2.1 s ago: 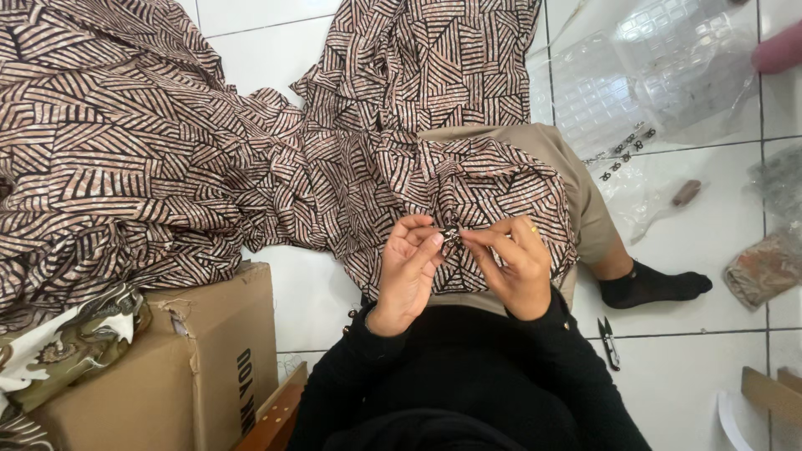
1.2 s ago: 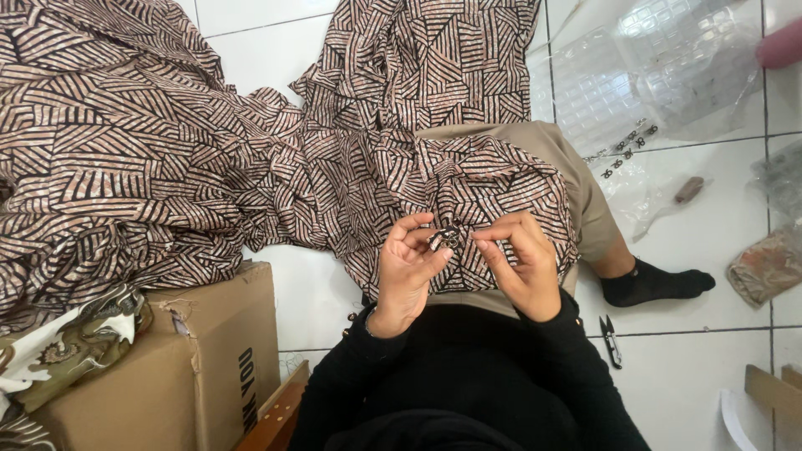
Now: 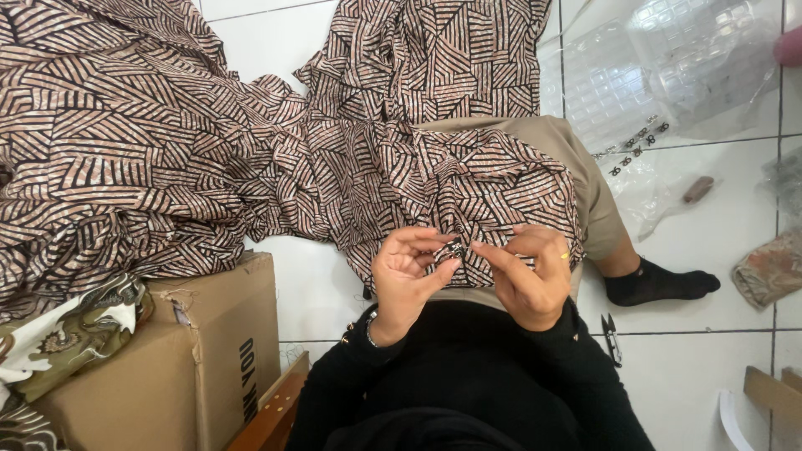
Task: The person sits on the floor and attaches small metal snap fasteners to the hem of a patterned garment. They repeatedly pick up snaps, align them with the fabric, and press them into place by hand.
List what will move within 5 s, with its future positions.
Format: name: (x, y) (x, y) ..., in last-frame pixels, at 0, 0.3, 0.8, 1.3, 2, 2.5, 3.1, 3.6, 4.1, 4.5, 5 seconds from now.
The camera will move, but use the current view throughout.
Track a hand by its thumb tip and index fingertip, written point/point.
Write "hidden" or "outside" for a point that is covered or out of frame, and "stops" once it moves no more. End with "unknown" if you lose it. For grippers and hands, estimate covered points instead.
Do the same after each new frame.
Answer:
brown and black patterned garment: (424, 167) (423, 167) (424, 168) (427, 167) (428, 167) (425, 167) (430, 167) (413, 173) (413, 177) (423, 174) (440, 177)
sewing needle with thread: (469, 246) (466, 246) (463, 245) (463, 244) (463, 242) (459, 243) (446, 221) (477, 236) (483, 251) (487, 263) (494, 280)
left hand: (453, 265)/(433, 232) (453, 267)/(433, 236) (450, 265)/(432, 232) (449, 261)/(434, 229) (443, 256)/(433, 227) (440, 254)/(430, 228) (444, 266)/(446, 265) (429, 269)/(432, 271) (440, 253)/(437, 251) (460, 265)/(449, 259) (469, 287)/(462, 273)
right hand: (491, 252)/(479, 242) (497, 255)/(475, 245) (488, 250)/(475, 244) (489, 252)/(473, 241) (483, 250)/(472, 241) (477, 249)/(469, 240) (475, 247)/(459, 223) (540, 249)/(536, 243) unknown

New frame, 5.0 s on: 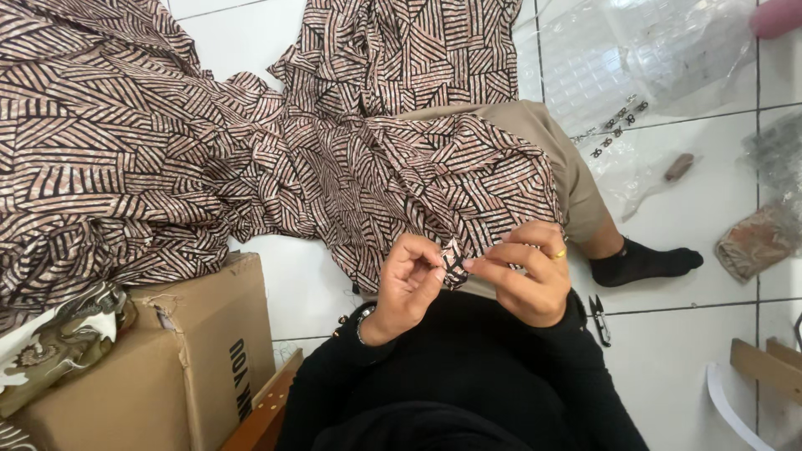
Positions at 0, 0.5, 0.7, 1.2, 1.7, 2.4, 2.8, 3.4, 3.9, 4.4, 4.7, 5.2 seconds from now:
brown and black patterned garment: (407, 163) (405, 167) (405, 165) (406, 165) (407, 165) (406, 164) (405, 164) (406, 166) (405, 167) (416, 165) (423, 163) (432, 164)
left hand: (442, 273)/(434, 260) (444, 275)/(440, 264) (444, 273)/(445, 272) (445, 273)/(446, 276) (450, 280)/(446, 274) (449, 281)/(447, 272) (449, 280)/(448, 272) (450, 279)/(451, 270) stops
right hand: (481, 265)/(469, 261) (473, 268)/(465, 265) (474, 267)/(466, 264) (480, 263)/(473, 259) (472, 265)/(467, 256) (477, 263)/(466, 255) (475, 268)/(467, 256) (478, 262)/(465, 252) (474, 258)/(466, 247) (475, 257)/(468, 244) stops

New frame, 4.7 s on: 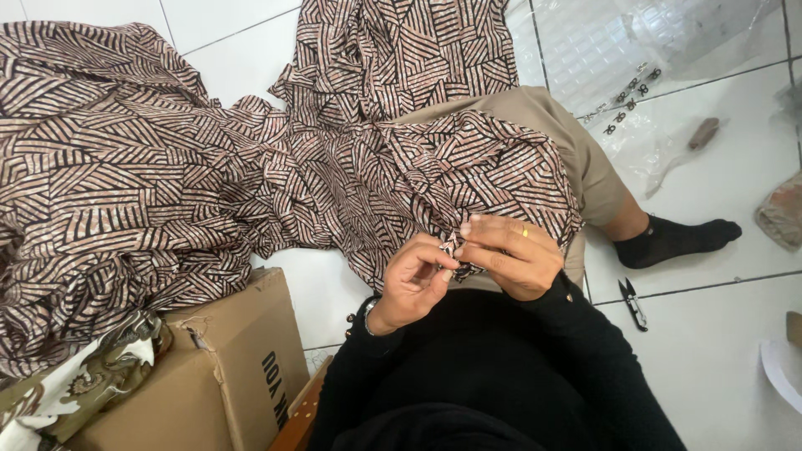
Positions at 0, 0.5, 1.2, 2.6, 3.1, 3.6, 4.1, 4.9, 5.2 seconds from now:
brown and black patterned garment: (411, 165) (420, 166) (421, 166) (433, 169) (449, 166) (453, 166) (453, 168) stops
right hand: (470, 255)/(463, 243) (470, 251)/(467, 241) (470, 251)/(467, 241) (478, 252)/(473, 242) (486, 255)/(481, 240) (492, 255)/(487, 237) (488, 255)/(483, 237) (482, 245)/(475, 240) (480, 247)/(476, 240)

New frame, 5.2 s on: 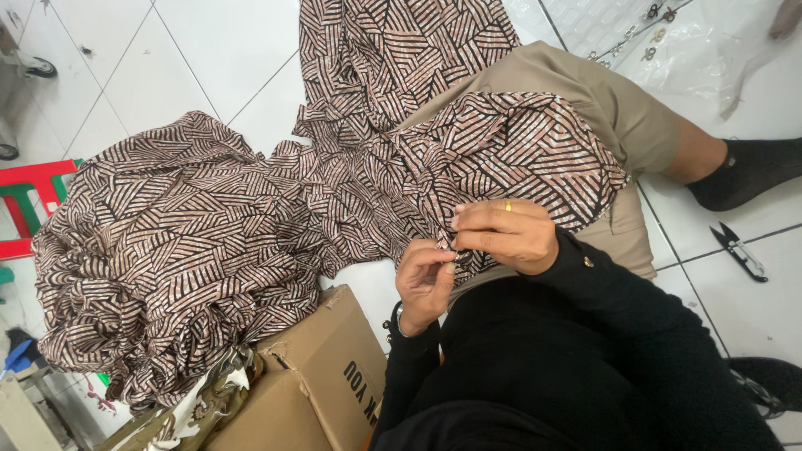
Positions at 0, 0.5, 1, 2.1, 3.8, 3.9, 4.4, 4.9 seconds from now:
brown and black patterned garment: (426, 167) (427, 167) (420, 168) (394, 173) (392, 176) stops
sewing needle with thread: hidden hidden hidden (465, 252) (777, 205) (630, 217) (454, 258) (457, 259)
right hand: (469, 239)/(460, 235) (472, 248)/(465, 240) (464, 262)/(455, 253) (480, 252)/(490, 219) (773, 189)/outside (635, 209)/(649, 217) (466, 252)/(455, 255) (470, 248)/(456, 253)

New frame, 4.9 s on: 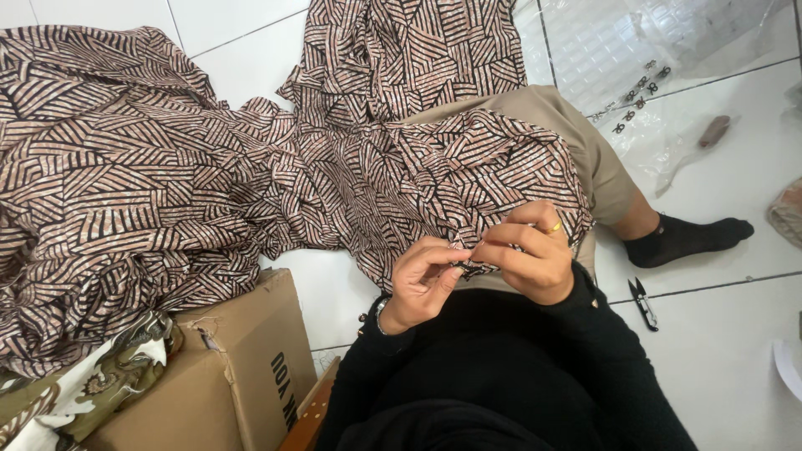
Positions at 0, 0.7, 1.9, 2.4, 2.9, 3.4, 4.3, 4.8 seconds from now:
sewing needle with thread: (471, 254) (474, 257) (542, 254) (506, 253) (474, 252) (470, 254) hidden hidden
left hand: (460, 269)/(464, 253) (457, 254)/(457, 234) (450, 252)/(446, 231) (446, 248)/(440, 228) (453, 255)/(449, 236) (455, 254)/(450, 235) (451, 247)/(446, 228) (455, 249)/(452, 228)
right hand: (482, 248)/(475, 247) (489, 286)/(476, 287) (555, 265)/(566, 264) (611, 374)/(607, 381) (484, 251)/(499, 245) (485, 256)/(506, 259) outside unknown

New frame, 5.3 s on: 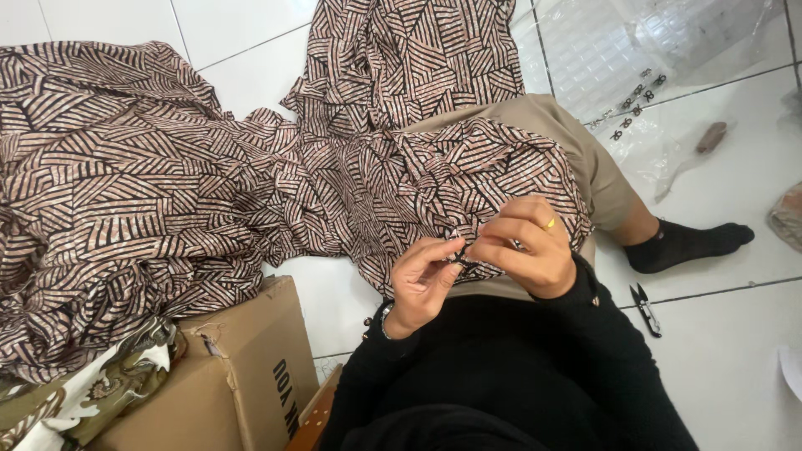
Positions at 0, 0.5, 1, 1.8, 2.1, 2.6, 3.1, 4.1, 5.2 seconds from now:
brown and black patterned garment: (412, 165) (411, 167) (412, 168) (414, 168) (414, 168) (422, 172) (432, 172) stops

